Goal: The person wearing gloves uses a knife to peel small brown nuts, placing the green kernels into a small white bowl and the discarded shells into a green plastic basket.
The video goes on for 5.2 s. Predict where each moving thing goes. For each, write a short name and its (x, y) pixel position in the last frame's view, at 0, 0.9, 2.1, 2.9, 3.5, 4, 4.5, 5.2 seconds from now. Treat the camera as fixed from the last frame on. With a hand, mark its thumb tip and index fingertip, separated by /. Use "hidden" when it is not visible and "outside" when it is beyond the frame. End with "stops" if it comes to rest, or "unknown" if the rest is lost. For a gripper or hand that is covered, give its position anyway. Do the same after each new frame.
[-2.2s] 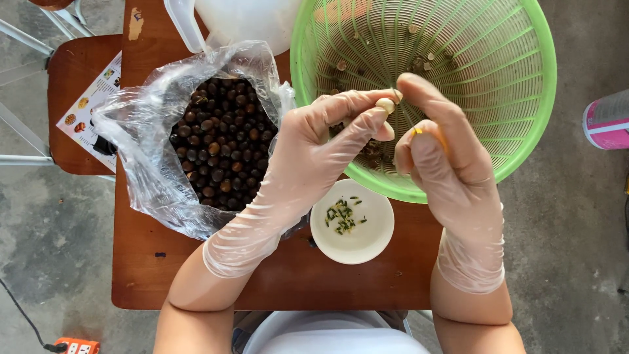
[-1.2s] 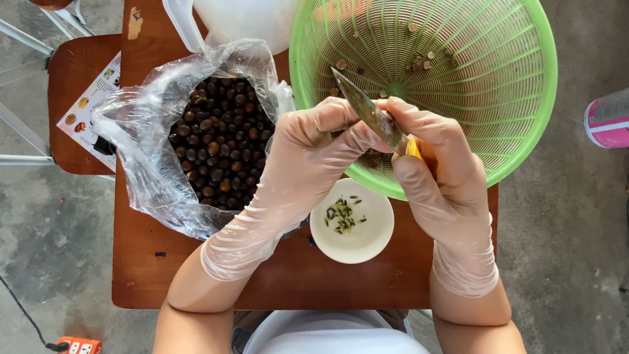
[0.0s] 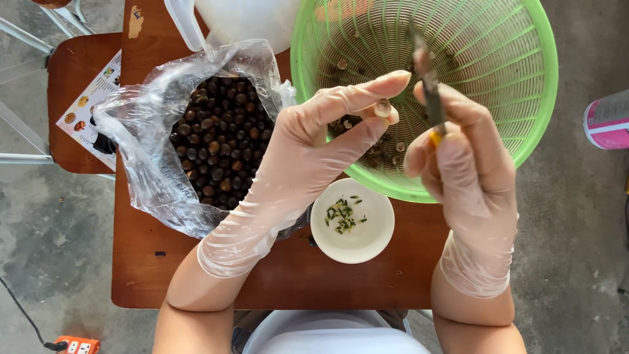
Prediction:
small knife with yellow handle: (436, 123) (412, 142) (414, 143) (407, 140) (405, 136) (409, 135) (403, 137) (424, 136)
pale peeled nut: (382, 109) (390, 119) (398, 124) (393, 121) (391, 119) (394, 116) (390, 114) (398, 126)
left hand: (383, 129)/(393, 84) (383, 143)/(384, 114) (395, 145)/(392, 115) (393, 136)/(388, 116) (389, 135)/(388, 109) (389, 136)/(391, 111) (385, 137)/(389, 119) (381, 140)/(401, 113)
right hand: (449, 142)/(429, 91) (434, 161)/(406, 118) (431, 167)/(410, 122) (419, 164)/(408, 119) (417, 165)/(409, 117) (426, 159)/(411, 115) (418, 164)/(406, 119) (440, 153)/(418, 118)

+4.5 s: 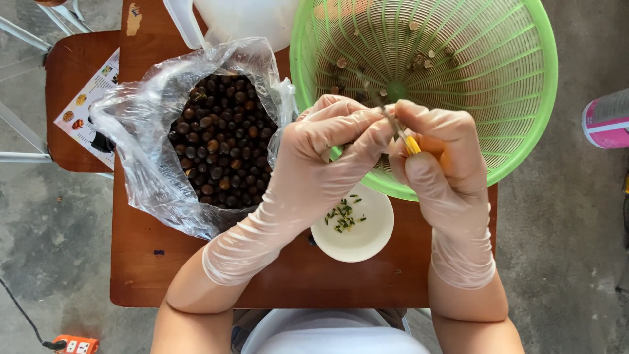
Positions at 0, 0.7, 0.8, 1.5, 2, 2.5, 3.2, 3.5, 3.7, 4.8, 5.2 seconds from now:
small knife with yellow handle: (405, 138) (426, 137) (437, 133) (407, 148) (392, 155) (401, 208) (404, 201) (412, 198) (414, 197) (430, 183) (439, 175)
pale peeled nut: (392, 115) (400, 127) (391, 125) (255, 37) (320, 205) (337, 202) (347, 204) (350, 202) (352, 199) hidden hidden
left hand: (387, 138)/(391, 120) (383, 141)/(403, 114) (378, 136)/(401, 111) (240, 59)/(270, 55) (315, 211)/(333, 193) (335, 208)/(350, 192) (341, 210)/(353, 199) (347, 207)/(359, 198) (348, 205)/(360, 198) unknown
right hand: (420, 166)/(408, 121) (443, 154)/(420, 119) (459, 149)/(426, 114) unknown

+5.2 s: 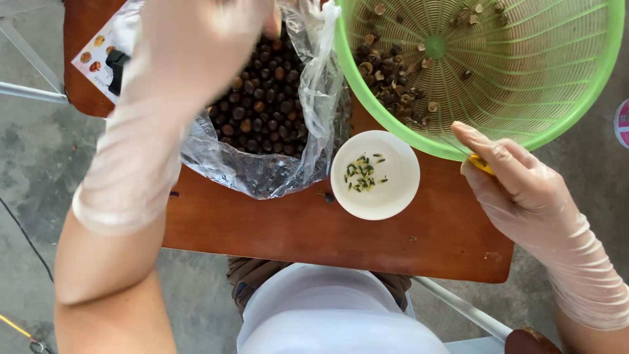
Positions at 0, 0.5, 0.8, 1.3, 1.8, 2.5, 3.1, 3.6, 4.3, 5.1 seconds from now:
small knife with yellow handle: (468, 153) (450, 134) (439, 35) (442, 46) (427, 81) (428, 92) (425, 89) (433, 84) (433, 96) (434, 80)
small dark brown nut: hidden hidden hidden (267, 42) (409, 50) (413, 60) (418, 60) (421, 70) (422, 58) (416, 68)
right hand: (465, 175)/(458, 132) (457, 148)/(443, 106) (443, 62)/(424, 11) (447, 56)/(427, 12) (431, 100)/(433, 45) (428, 111)/(426, 56) (434, 104)/(425, 79) (448, 103)/(448, 85) (432, 115)/(433, 62) (450, 97)/(432, 72)

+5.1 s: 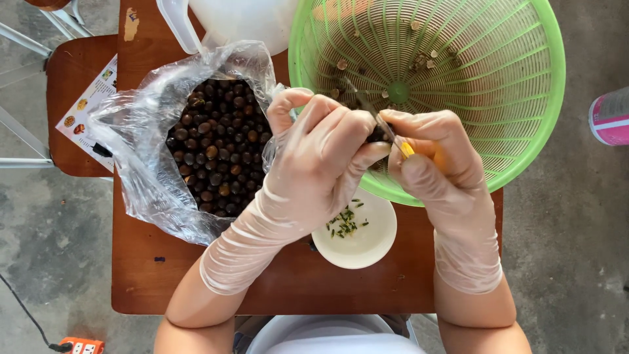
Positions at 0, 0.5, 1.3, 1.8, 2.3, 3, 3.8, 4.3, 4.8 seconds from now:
small knife with yellow handle: (396, 140) (398, 150) (393, 155) (393, 145) (394, 153) (395, 141) (396, 141) (396, 150) (397, 140)
left hand: (389, 147)/(368, 134) (383, 142)/(382, 132) (387, 150)/(377, 131) (391, 151)/(374, 141) (384, 143)/(376, 133) (387, 151)/(371, 135) (386, 151)/(374, 141) (378, 143)/(375, 126) (388, 150)/(373, 133)
right hand: (411, 160)/(395, 128) (403, 172)/(401, 119) (399, 175)/(392, 122) (411, 166)/(404, 141) (402, 176)/(401, 120) (416, 159)/(397, 139) (418, 161)/(403, 137) (400, 169)/(393, 112) (416, 162)/(396, 131)

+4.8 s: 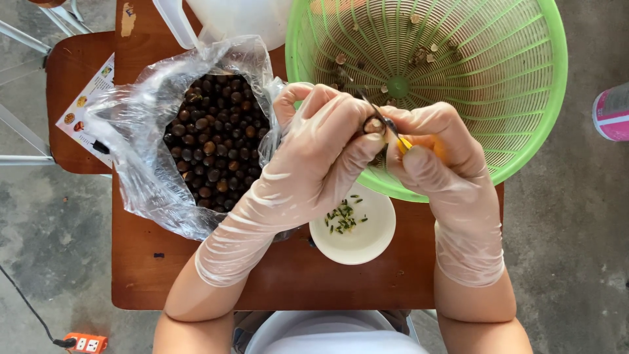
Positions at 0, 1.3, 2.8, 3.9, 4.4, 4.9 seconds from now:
small knife with yellow handle: (396, 136) (392, 135) (403, 119) (399, 142) (400, 150) (407, 152)
small dark brown nut: (374, 126) (375, 125) (388, 109) (374, 118) (379, 123) (389, 131)
left hand: (386, 146)/(371, 129) (393, 162)/(359, 137) (385, 143)/(367, 130) (375, 134)/(381, 102) (382, 144)/(386, 114) (393, 151)/(376, 137)
right hand: (415, 158)/(395, 126) (406, 153)/(395, 119) (411, 125)/(393, 101) (397, 152)/(402, 108) (395, 163)/(399, 128) (411, 173)/(412, 133)

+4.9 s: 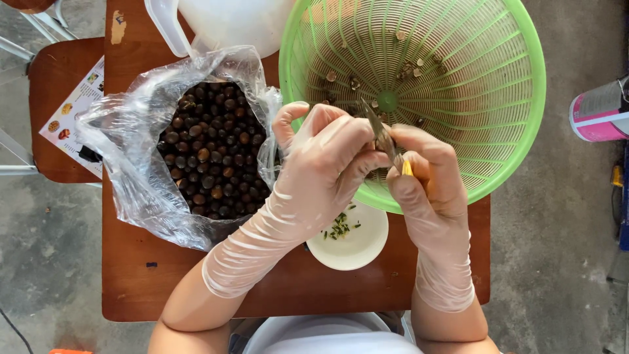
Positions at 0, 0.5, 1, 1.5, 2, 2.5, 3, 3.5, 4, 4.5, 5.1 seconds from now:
small knife with yellow handle: (399, 160) (415, 157) (396, 164) (398, 158) (423, 146) (395, 162) (405, 157) (416, 153) (406, 158) (400, 158) (395, 157)
left hand: (386, 160)/(370, 146) (387, 160)/(393, 137) (369, 153)/(376, 122) (377, 151)/(372, 130) (386, 156)/(397, 118) (381, 156)/(380, 135) (388, 157)/(391, 128) (390, 157)/(397, 129) (389, 156)/(395, 120) (390, 163)/(372, 145) (382, 147)/(375, 134)
right hand: (404, 181)/(404, 141) (423, 177)/(411, 142) (391, 178)/(394, 132) (392, 173)/(391, 133) (424, 160)/(422, 116) (402, 185)/(397, 128) (412, 180)/(405, 127) (424, 172)/(413, 123) (409, 180)/(409, 124) (398, 177)/(403, 131) (395, 172)/(396, 121)

